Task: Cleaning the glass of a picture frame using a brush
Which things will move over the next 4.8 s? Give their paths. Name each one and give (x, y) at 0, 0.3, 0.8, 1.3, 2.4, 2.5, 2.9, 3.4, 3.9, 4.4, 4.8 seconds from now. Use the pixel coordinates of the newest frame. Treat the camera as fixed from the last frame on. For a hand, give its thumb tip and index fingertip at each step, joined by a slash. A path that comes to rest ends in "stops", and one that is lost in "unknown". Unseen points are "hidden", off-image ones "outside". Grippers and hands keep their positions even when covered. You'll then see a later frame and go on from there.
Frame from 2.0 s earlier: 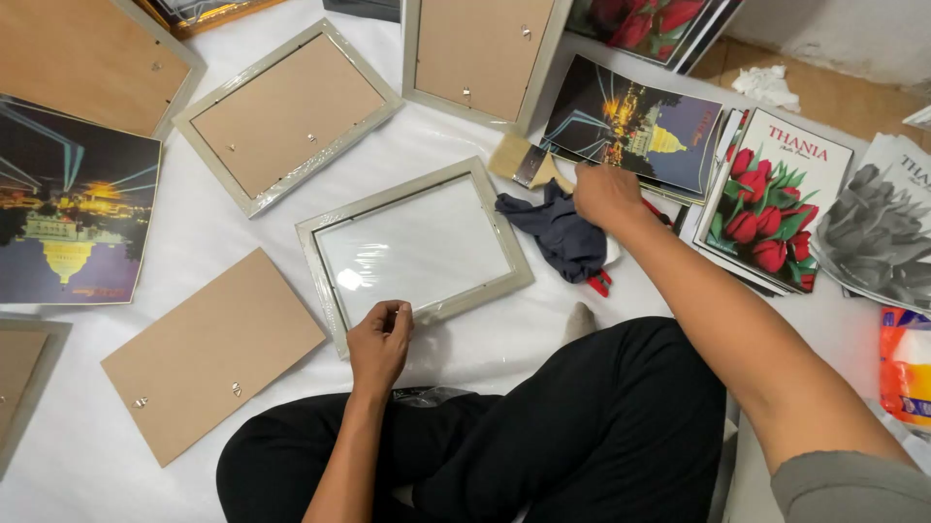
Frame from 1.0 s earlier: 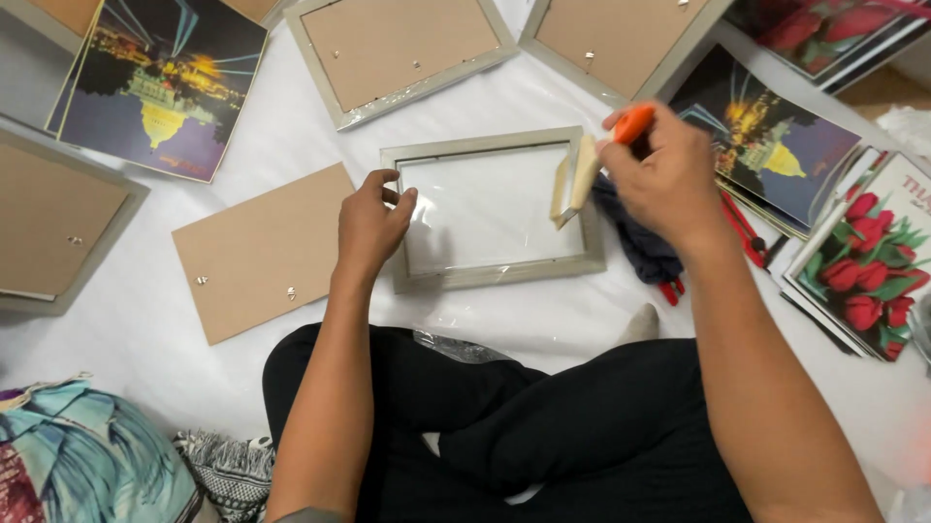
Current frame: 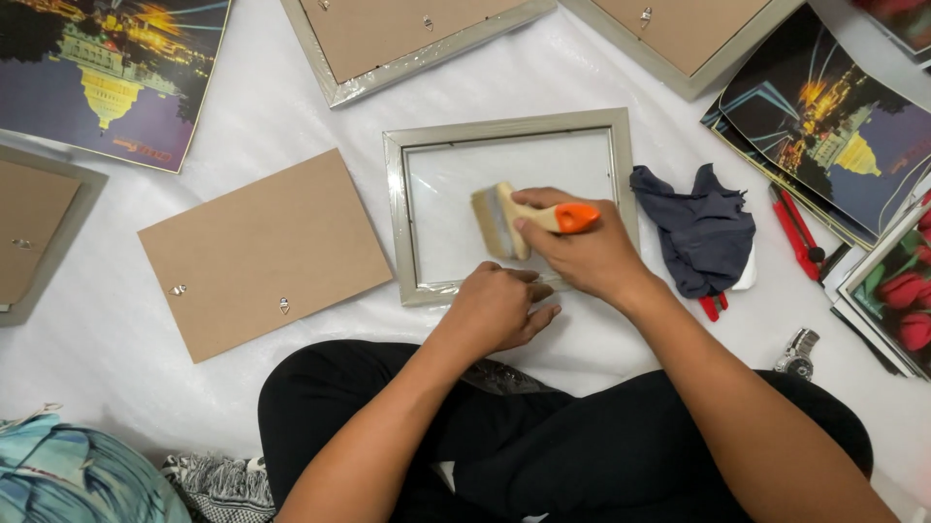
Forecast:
wooden paintbrush with orange handle tip: (521, 219) (616, 197) (472, 258) (598, 199) (453, 182) (508, 185) (547, 184) (576, 183) (450, 255) (589, 228) (614, 214)
left hand: (549, 308)/(545, 294) (399, 188)/(394, 173) (405, 187)/(386, 172) (395, 188)/(378, 175) (378, 177)/(359, 167) (377, 178)/(359, 168) (382, 180)/(363, 170) (382, 182)/(363, 172) (383, 178)/(364, 168) (383, 179)/(365, 169) (402, 182)/(383, 170)
right hand: (527, 228)/(515, 198) (615, 204)/(609, 190) (467, 267)/(459, 233) (593, 219)/(587, 188) (451, 186)/(454, 162) (513, 189)/(515, 166) (543, 189)/(548, 161) (584, 187)/(580, 164) (451, 263)/(445, 237) (586, 232)/(589, 204) (614, 224)/(606, 198)

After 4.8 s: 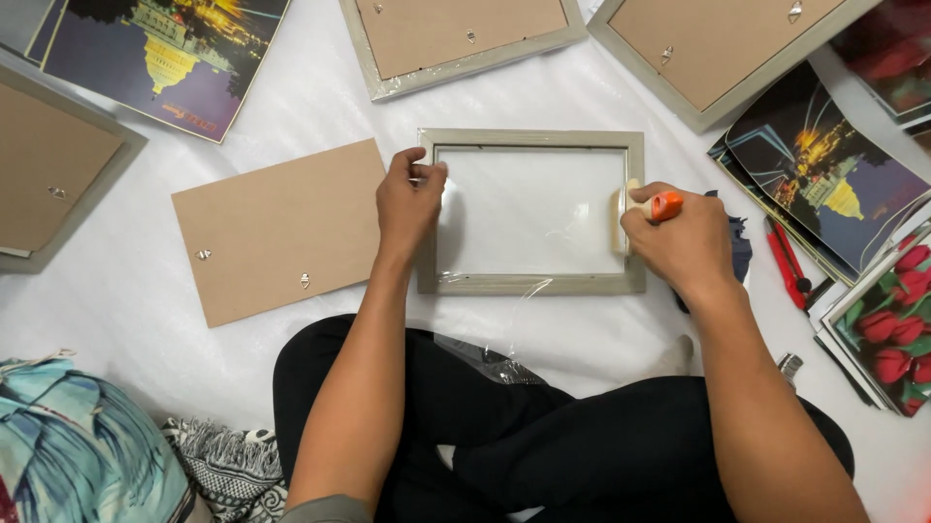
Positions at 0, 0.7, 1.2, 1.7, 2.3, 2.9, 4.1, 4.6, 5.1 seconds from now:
wooden paintbrush with orange handle tip: (640, 214) (489, 213) (586, 210) (532, 185) (489, 156) (530, 144) (633, 225) (445, 208) (597, 203)
left hand: (443, 169)/(424, 158) (497, 235)/(469, 183) (610, 221)/(586, 192) (539, 205)/(531, 156) (497, 175)/(485, 125) (546, 159)/(526, 111) (653, 248)/(630, 206) (463, 226)/(438, 184) (614, 226)/(597, 182)
right hand: (640, 222)/(633, 199) (625, 181)/(631, 146) (801, 115)/(774, 110) (821, 102)/(780, 105) (813, 103)/(775, 111) (810, 102)/(775, 109) (812, 107)/(778, 111) (798, 102)/(767, 110) (724, 132)/(709, 123)

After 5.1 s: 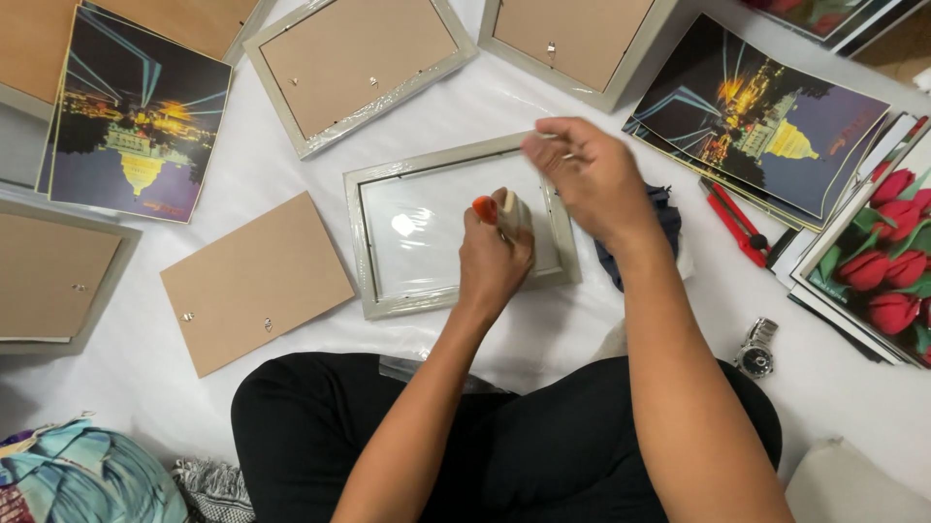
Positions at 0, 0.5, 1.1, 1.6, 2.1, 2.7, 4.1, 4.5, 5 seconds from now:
wooden paintbrush with orange handle tip: (505, 214) (488, 209) (386, 275) (362, 207) (378, 182) (538, 214) (517, 163) (418, 259) (427, 241)
left hand: (522, 232)/(503, 194) (383, 223)/(365, 194) (313, 187)/(319, 187) (320, 185)/(325, 184) (330, 188)/(334, 187) (342, 193)/(343, 193) (353, 211)/(343, 202) stops
right hand: (523, 141)/(536, 130) (464, 207)/(468, 187) (385, 294)/(379, 254) (367, 228)/(352, 211) (380, 196)/(368, 180) (530, 223)/(537, 189) (508, 173)/(511, 150) (426, 267)/(413, 254) (435, 250)/(428, 230)

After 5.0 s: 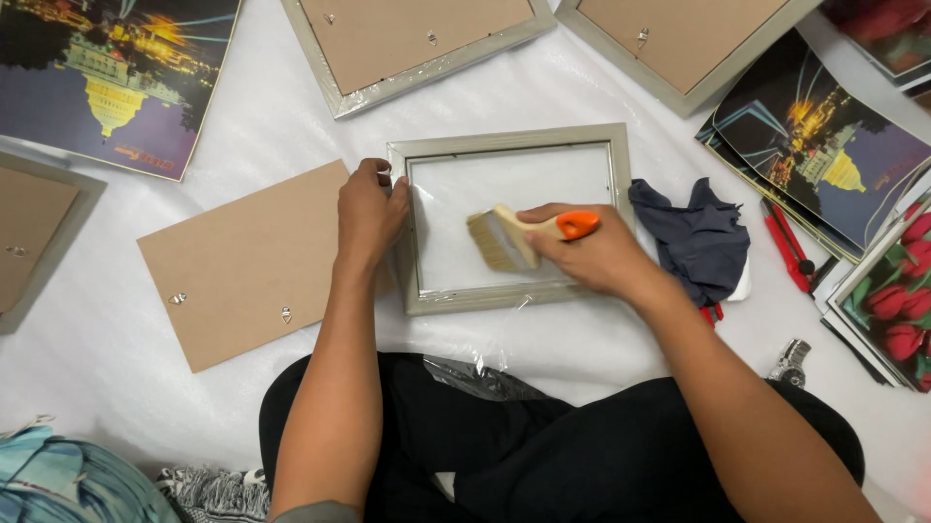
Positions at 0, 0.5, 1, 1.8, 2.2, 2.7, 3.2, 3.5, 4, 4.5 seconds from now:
wooden paintbrush with orange handle tip: (525, 232) (584, 193) (490, 238) (585, 221) (593, 215) (541, 202) (578, 189) (529, 203) (519, 202) (499, 201)
left hand: (400, 181)/(382, 170) (408, 188)/(387, 194) (410, 186)/(388, 191) (414, 174)/(383, 162) (411, 175)/(382, 161) (470, 201)/(443, 152) (524, 223)/(505, 169) (454, 177)/(428, 141) (513, 232)/(523, 174) (484, 217)/(507, 190)
right hand: (537, 245)/(525, 220) (588, 194)/(595, 174) (509, 233)/(501, 225) (594, 213)/(590, 214) (608, 200)/(598, 199) (534, 216)/(539, 199) (562, 222)/(559, 197) (535, 241)/(519, 216) (515, 251)/(509, 210) (564, 236)/(535, 195)

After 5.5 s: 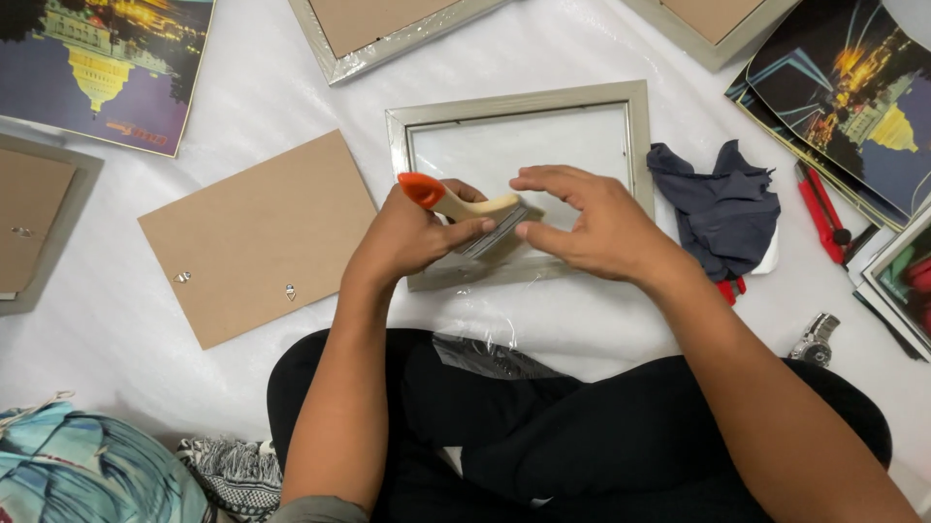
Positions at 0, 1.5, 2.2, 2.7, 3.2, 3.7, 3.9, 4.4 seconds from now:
wooden paintbrush with orange handle tip: (473, 212) (504, 228) (596, 171) (598, 184) (574, 214) (618, 194) (646, 185) (560, 199)
left hand: (481, 227)/(478, 207) (414, 144)/(391, 128) (417, 151)/(396, 134) (412, 148)/(393, 134) (415, 145)/(365, 109) (409, 140)/(361, 108) (427, 148)/(394, 121) (582, 238)/(567, 177)
right hand: (525, 235)/(515, 185) (482, 251)/(487, 196) (586, 178)/(591, 130) (602, 192)/(597, 172) (578, 225)/(570, 199) (617, 198)/(617, 178) (647, 182)/(649, 168) (546, 217)/(562, 173)

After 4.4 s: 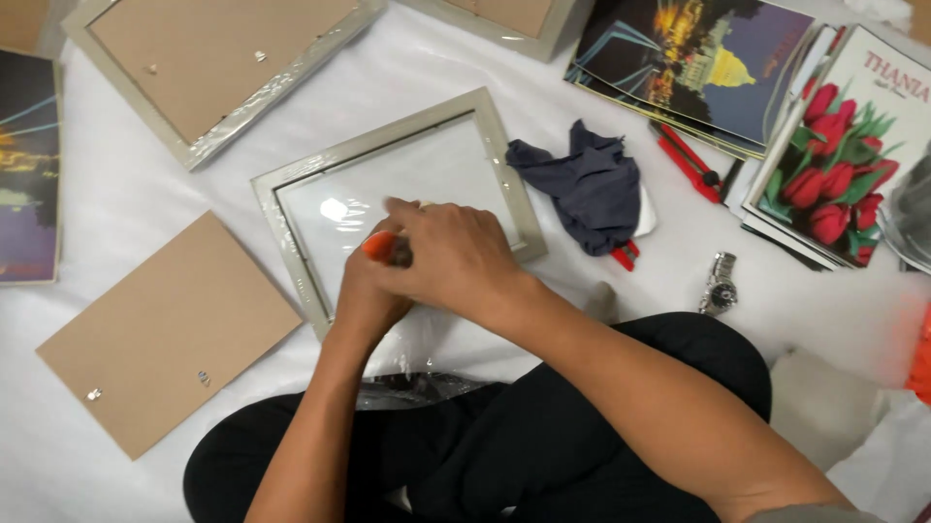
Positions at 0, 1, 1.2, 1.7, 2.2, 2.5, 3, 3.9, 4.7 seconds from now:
wooden paintbrush with orange handle tip: (399, 237) (445, 147) (454, 154) (411, 137) (250, 215) (380, 180) (457, 171) (469, 178) (390, 373)
left hand: (437, 264)/(410, 210) (453, 176)/(447, 182) (460, 186)/(439, 187) (424, 149)/(414, 159) (276, 222)/(272, 231) (389, 198)/(377, 187) (476, 255)/(439, 204) (486, 368)/(459, 324) (477, 382)/(465, 370)
right hand: (375, 264)/(391, 212) (591, 80)/(599, 14) (656, 29)/outside (642, 28)/(596, 33) (637, 22)/(580, 42) (501, 114)/(505, 128) (446, 195)/(445, 172) (464, 214)/(451, 165) (391, 393)/(370, 371)

